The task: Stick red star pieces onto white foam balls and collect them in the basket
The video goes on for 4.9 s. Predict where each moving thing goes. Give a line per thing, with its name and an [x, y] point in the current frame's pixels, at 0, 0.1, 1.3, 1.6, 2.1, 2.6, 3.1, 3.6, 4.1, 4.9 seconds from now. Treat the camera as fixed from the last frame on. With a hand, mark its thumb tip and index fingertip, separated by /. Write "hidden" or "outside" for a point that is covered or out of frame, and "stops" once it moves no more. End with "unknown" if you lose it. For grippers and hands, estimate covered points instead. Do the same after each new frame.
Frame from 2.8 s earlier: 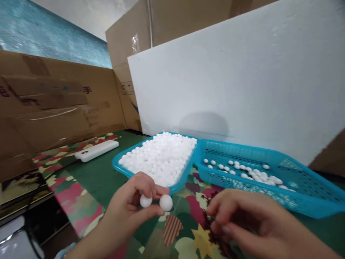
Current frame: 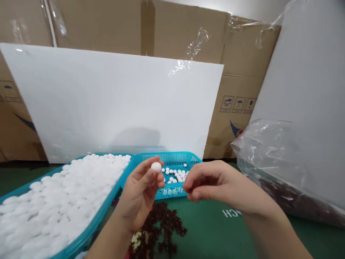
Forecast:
white foam ball: [156, 168] [155, 167] [159, 180] [160, 177] [161, 180] [161, 179] [162, 178] [166, 178] [159, 172] [163, 175]
red star piece: hidden hidden hidden hidden [171, 187] [172, 189] [177, 190] [181, 190] [190, 188] [176, 182]
left hand: [158, 168]/[156, 158] [155, 165]/[154, 155] [162, 182]/[158, 169] [162, 178]/[159, 166] [164, 183]/[162, 170] [161, 177]/[162, 168] [167, 186]/[159, 169] [171, 180]/[159, 164] [158, 166]/[159, 164] [164, 174]/[167, 169]
right hand: [190, 196]/[187, 193] [189, 197]/[186, 196] [184, 192]/[177, 198] [176, 190]/[177, 196] [171, 188]/[171, 191] [172, 192]/[175, 197] [177, 191]/[181, 198] [181, 189]/[186, 198] [190, 187]/[192, 196] [177, 184]/[177, 186]

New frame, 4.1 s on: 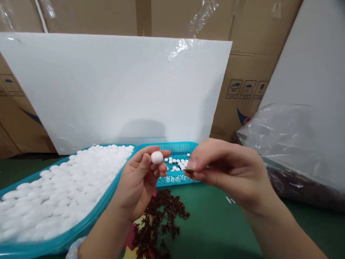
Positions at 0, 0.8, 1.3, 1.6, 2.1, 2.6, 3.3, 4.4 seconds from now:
white foam ball: [157, 158] [161, 161] [168, 165] [170, 170] [174, 175] [176, 177] [176, 179] [167, 165]
red star piece: [189, 173] [175, 167] [180, 169] [182, 174] [185, 175] [186, 180] [185, 179] [170, 171]
left hand: [156, 152]/[157, 150] [162, 159]/[165, 155] [172, 163]/[171, 157] [175, 169]/[171, 164] [177, 177]/[171, 170] [180, 184]/[170, 181] [179, 182]/[177, 187] [166, 162]/[169, 160]
right hand: [190, 172]/[191, 179] [176, 169]/[175, 171] [178, 171]/[187, 172] [180, 175]/[189, 177] [180, 178]/[193, 189] [182, 174]/[196, 193] [177, 177]/[199, 186] [170, 176]/[183, 168]

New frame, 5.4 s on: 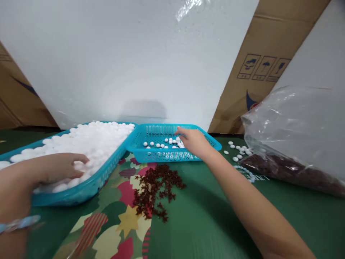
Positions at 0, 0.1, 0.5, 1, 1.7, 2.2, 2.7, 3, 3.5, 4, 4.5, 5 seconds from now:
white foam ball: hidden hidden [79, 163] [55, 178] [89, 148] [111, 129] [140, 138] [144, 139] [146, 140] [155, 128] [145, 122] [160, 128]
red star piece: hidden hidden hidden hidden hidden hidden hidden hidden hidden [188, 141] [175, 131] [186, 126]
right hand: [180, 138]/[174, 136] [178, 139]/[172, 138] [162, 191]/[155, 187] [161, 182]/[160, 186] [163, 177]/[163, 181] [165, 178]/[162, 182] [166, 172]/[160, 181] [165, 170]/[158, 181] [164, 170]/[158, 174] [189, 143]/[184, 143] [175, 127]/[174, 139] [184, 130]/[184, 130]

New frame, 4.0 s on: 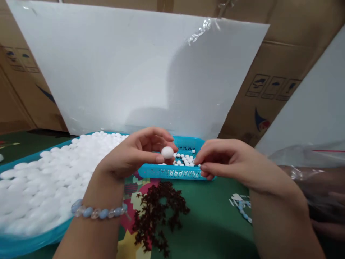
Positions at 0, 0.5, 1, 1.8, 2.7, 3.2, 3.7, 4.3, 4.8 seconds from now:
white foam ball: [167, 153] [158, 148] [174, 156] [188, 151] [182, 151] [181, 154] [182, 152] [188, 155] [190, 162]
red star piece: [200, 167] [188, 159] [202, 159] [202, 159] [193, 155] [192, 154] [192, 154] [197, 155] hidden
left hand: [168, 160]/[172, 142] [161, 160]/[163, 142] [173, 165]/[185, 148] [188, 152]/[198, 145] [181, 157]/[188, 144] [179, 164]/[183, 149] [181, 164]/[185, 150] [190, 162]/[194, 156] [189, 172]/[195, 164]
right hand: [201, 169]/[196, 169] [188, 154]/[187, 167] [199, 161]/[201, 165] [198, 162]/[205, 164] [195, 153]/[193, 158] [195, 156]/[193, 163] [197, 150]/[195, 163] [201, 153]/[198, 164] [190, 157]/[203, 161]

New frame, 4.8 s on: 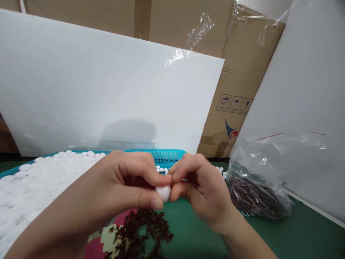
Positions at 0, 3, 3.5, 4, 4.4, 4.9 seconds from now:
white foam ball: hidden hidden [49, 211] [152, 160] [149, 169] [158, 173]
left hand: [164, 203]/[167, 195] [38, 218]/[48, 220] [56, 214]/[53, 213] [159, 159]/[157, 157] [157, 166]/[157, 162] [161, 169]/[159, 164]
right hand: [164, 185]/[175, 190] [145, 251]/[142, 247] [151, 234]/[147, 242] [176, 182]/[172, 172] [168, 176]/[167, 174] [168, 180]/[170, 171]

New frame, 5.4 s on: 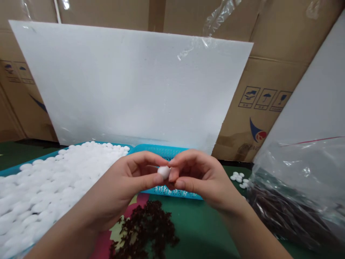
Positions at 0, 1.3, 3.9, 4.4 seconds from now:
white foam ball: [163, 173] [164, 172] [182, 204] hidden
red star piece: [172, 183] [174, 178] [193, 210] hidden
right hand: [173, 187]/[176, 169] [175, 181]/[187, 155] unknown

